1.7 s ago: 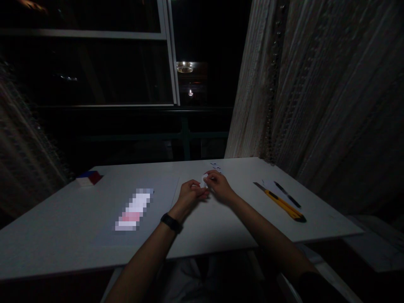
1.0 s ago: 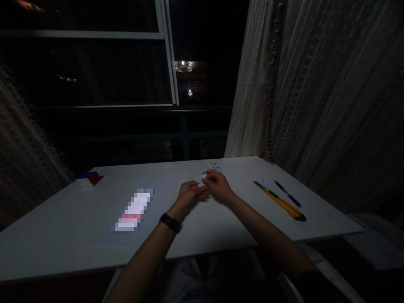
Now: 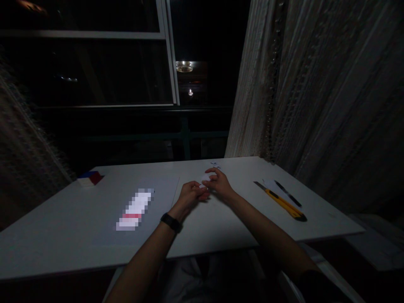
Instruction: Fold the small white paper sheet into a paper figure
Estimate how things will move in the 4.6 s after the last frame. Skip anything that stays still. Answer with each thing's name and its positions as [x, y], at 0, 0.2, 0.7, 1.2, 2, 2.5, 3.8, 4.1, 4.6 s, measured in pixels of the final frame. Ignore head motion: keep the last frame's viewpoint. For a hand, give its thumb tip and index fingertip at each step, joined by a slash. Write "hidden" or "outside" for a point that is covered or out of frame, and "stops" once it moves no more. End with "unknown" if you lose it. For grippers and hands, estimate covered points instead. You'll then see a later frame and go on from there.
left hand: [207, 188]/[202, 188] [208, 189]/[202, 188] [209, 189]/[202, 189] [208, 188]/[201, 188] [211, 190]/[206, 192] [210, 189]/[206, 192] [205, 182]/[205, 193] [202, 180]/[199, 191] [199, 179]/[199, 189]
right hand: [204, 183]/[207, 173] [203, 183]/[207, 174] [203, 184]/[207, 176] [204, 183]/[208, 175] [205, 185]/[207, 178] [205, 187]/[206, 175] [207, 186]/[206, 176] [205, 191]/[203, 178] [202, 194]/[200, 177]

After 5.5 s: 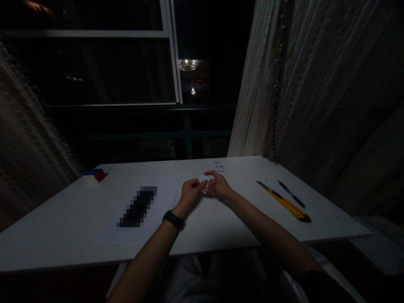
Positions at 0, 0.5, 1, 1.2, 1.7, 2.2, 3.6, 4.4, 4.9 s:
small white folded paper: [205, 181] [209, 179] [209, 179] [209, 179] [208, 181] [207, 183] [205, 182] [206, 189] [206, 190]
left hand: [208, 182]/[202, 189] [208, 184]/[206, 185] [212, 191]/[205, 184] [212, 192]/[205, 183] [211, 193]/[205, 184] [210, 194]/[204, 184] [209, 191]/[208, 196] [211, 195]/[207, 199] [209, 196]/[205, 201]
right hand: [204, 191]/[204, 177] [207, 186]/[208, 175] [206, 185]/[209, 174] [207, 185]/[208, 175] [207, 184]/[209, 176] [207, 184]/[206, 176] [204, 185]/[206, 180] [205, 189]/[204, 181] [204, 187]/[207, 186]

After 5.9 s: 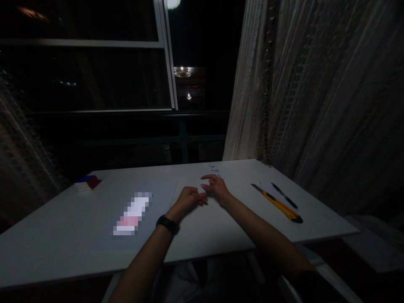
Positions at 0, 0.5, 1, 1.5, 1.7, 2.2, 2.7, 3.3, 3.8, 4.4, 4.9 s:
left hand: [208, 194]/[204, 199] [197, 183]/[197, 187] [193, 180]/[193, 187] [193, 180]/[192, 183] [196, 181]/[193, 180] [197, 184]/[195, 182] [196, 183]/[196, 183] [197, 185]/[196, 183] [202, 191]/[201, 185] stops
right hand: [202, 186]/[202, 180] [203, 181]/[203, 179] [202, 184]/[202, 182] [199, 195]/[195, 188] [199, 190]/[198, 186] [199, 195]/[197, 186] [198, 193]/[197, 186] [199, 191]/[198, 186] [205, 189]/[203, 184] [205, 192]/[202, 187] [206, 193]/[201, 185]

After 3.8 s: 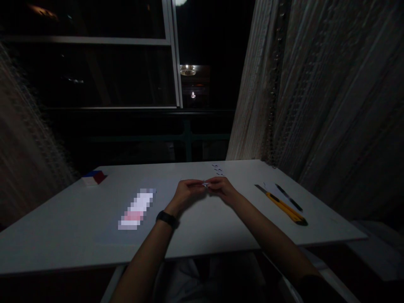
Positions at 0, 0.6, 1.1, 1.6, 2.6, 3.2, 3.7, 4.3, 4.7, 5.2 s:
left hand: [205, 189]/[204, 183] [205, 189]/[204, 185] [206, 190]/[204, 186] [203, 184]/[201, 181] [204, 186]/[200, 184] [205, 186]/[200, 184] [206, 185]/[200, 183] [204, 186]/[200, 183] [205, 188]/[198, 183] [203, 186]/[196, 182]

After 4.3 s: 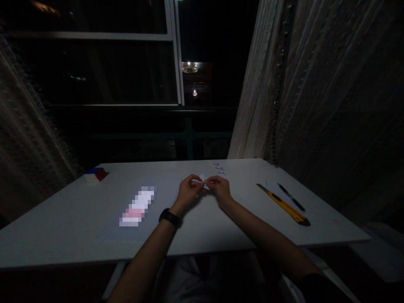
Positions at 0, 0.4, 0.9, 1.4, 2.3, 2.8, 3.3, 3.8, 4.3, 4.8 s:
left hand: [205, 185]/[202, 181] [207, 187]/[199, 182] [204, 184]/[197, 181] [204, 183]/[197, 181] [207, 186]/[199, 191] [209, 188]/[202, 193] [205, 184]/[202, 184] [201, 182]/[201, 189] stops
right hand: [205, 182]/[208, 182] [204, 183]/[206, 181] [204, 184]/[206, 180] [205, 182]/[211, 180] [201, 192]/[204, 180] [200, 198]/[201, 182] [204, 184]/[206, 175] stops

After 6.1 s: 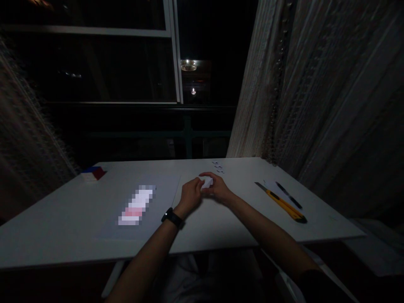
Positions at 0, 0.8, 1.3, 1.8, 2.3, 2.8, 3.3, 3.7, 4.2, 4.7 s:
left hand: [202, 181]/[202, 188] [205, 180]/[203, 183] [203, 179]/[203, 179] [207, 183]/[205, 180] [204, 180]/[203, 175] [203, 179]/[203, 176] [204, 180]/[204, 177] [204, 180]/[203, 174] [202, 181]/[200, 172] [202, 180]/[202, 175]
right hand: [201, 193]/[200, 177] [205, 181]/[207, 174] [206, 180]/[209, 175] [207, 177]/[209, 176] [205, 180]/[203, 178] [205, 179]/[204, 180] [206, 176]/[206, 181] [203, 185]/[204, 182] [205, 182]/[201, 182] [205, 182]/[202, 182]

